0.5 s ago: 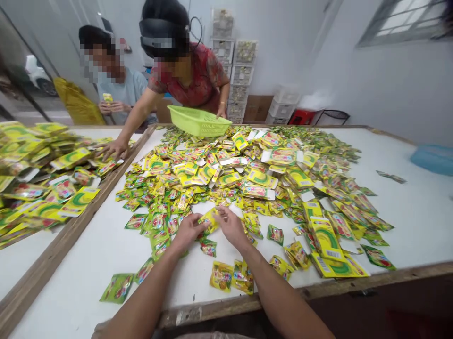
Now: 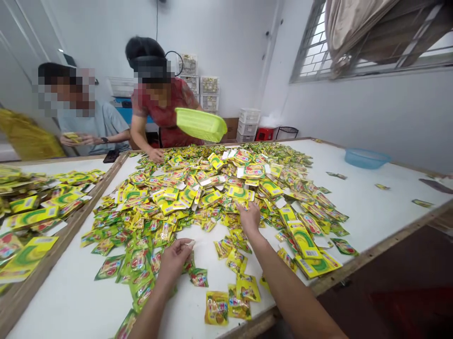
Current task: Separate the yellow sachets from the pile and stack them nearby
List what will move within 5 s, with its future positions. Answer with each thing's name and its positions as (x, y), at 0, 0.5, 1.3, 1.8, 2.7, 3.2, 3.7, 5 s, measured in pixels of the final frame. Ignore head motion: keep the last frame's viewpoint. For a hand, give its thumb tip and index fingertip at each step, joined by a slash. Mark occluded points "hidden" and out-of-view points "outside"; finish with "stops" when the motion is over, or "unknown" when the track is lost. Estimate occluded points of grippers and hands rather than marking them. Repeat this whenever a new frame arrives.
yellow carton: (217, 220) (188, 239) (192, 251) (192, 253) (189, 256) (192, 254) outside hidden
left hand: (195, 243)/(194, 244) (188, 246)/(188, 239) (193, 247)/(192, 247) (198, 248)/(195, 246) (193, 244)/(192, 241) (202, 254)/(200, 245) unknown

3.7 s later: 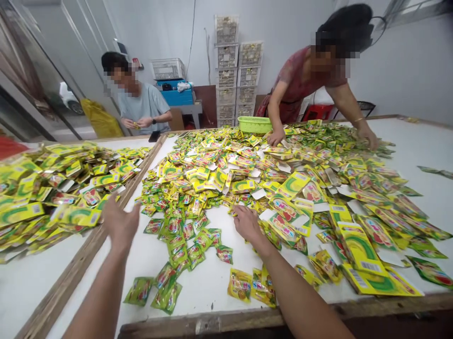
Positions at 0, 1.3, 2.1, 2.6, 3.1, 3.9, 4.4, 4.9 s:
yellow carton: hidden hidden hidden hidden (212, 215) (216, 233) (219, 236) (217, 239)
yellow sachet: hidden (228, 227) (229, 225) (303, 238) (233, 230) (238, 216) hidden hidden
right hand: (237, 216)/(231, 207) (227, 226)/(225, 218) (226, 228)/(229, 224) (288, 232)/(289, 232) (228, 230)/(228, 230) (233, 219)/(237, 221) (230, 222)/(233, 223) (230, 222)/(234, 225)

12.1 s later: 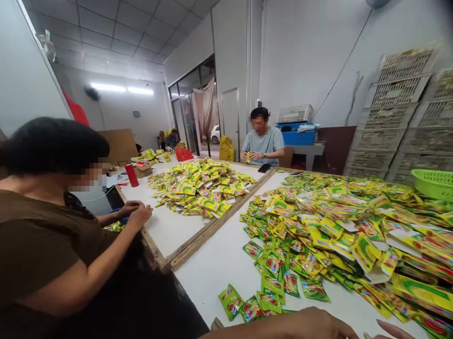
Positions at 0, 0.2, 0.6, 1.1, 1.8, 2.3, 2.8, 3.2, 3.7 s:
yellow carton: hidden outside (347, 315) (336, 316) (356, 331) (349, 327) (334, 308) (334, 317) (345, 333)
yellow sachet: hidden hidden outside outside (380, 333) hidden hidden hidden hidden
green sachet: hidden hidden hidden hidden hidden outside outside (389, 330) outside

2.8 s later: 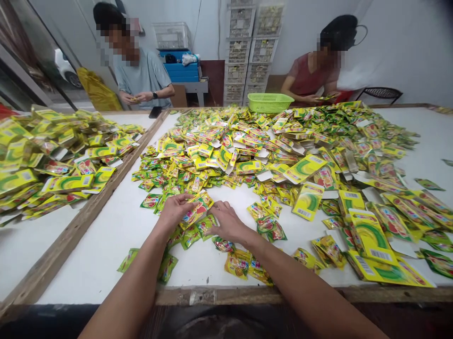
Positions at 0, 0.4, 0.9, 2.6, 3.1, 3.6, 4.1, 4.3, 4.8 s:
yellow carton: (196, 210) (199, 215) (201, 221) (42, 235) (42, 235) hidden hidden hidden hidden
green and red sachet: (223, 244) (223, 244) (223, 244) (223, 244) (223, 244) (226, 241) (222, 205) (219, 206) (220, 208)
green sachet: (207, 225) (224, 199) (222, 213) hidden hidden hidden hidden hidden hidden
left hand: (203, 202)/(196, 199) (206, 207)/(201, 203) (213, 213)/(210, 210) (146, 195)/(138, 196) (226, 211)/(222, 209) (228, 244)/(218, 238) (231, 215)/(222, 205) (228, 215)/(218, 209) (230, 213)/(221, 212)
right hand: (205, 232)/(208, 218) (223, 199)/(224, 199) (222, 208)/(222, 208) (238, 206)/(239, 200) (237, 209)/(231, 196) (234, 210)/(233, 207) (225, 205)/(230, 208) (223, 206)/(229, 211) (222, 205)/(226, 207)

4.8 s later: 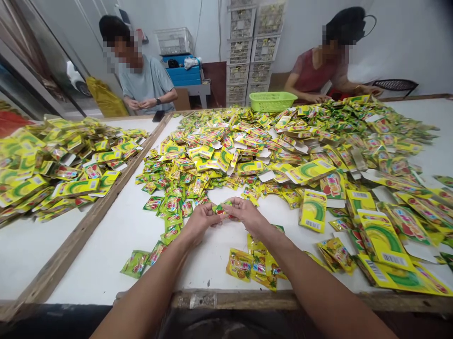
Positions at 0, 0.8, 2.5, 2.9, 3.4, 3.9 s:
yellow carton: (313, 210) (313, 210) (313, 210) (313, 210) (209, 204) (214, 210)
yellow sachet: (222, 217) (225, 215) (267, 204) (288, 209) (224, 205) (240, 196)
left hand: (230, 215)/(221, 213) (231, 214)/(223, 219) (232, 215)/(222, 206) (227, 206)/(227, 206) (213, 201)/(216, 201) (224, 213)/(226, 209)
right hand: (221, 206)/(226, 209) (224, 205)/(231, 208) (276, 197)/(273, 196) (282, 203)/(281, 205) (220, 204)/(217, 202) (235, 197)/(236, 200)

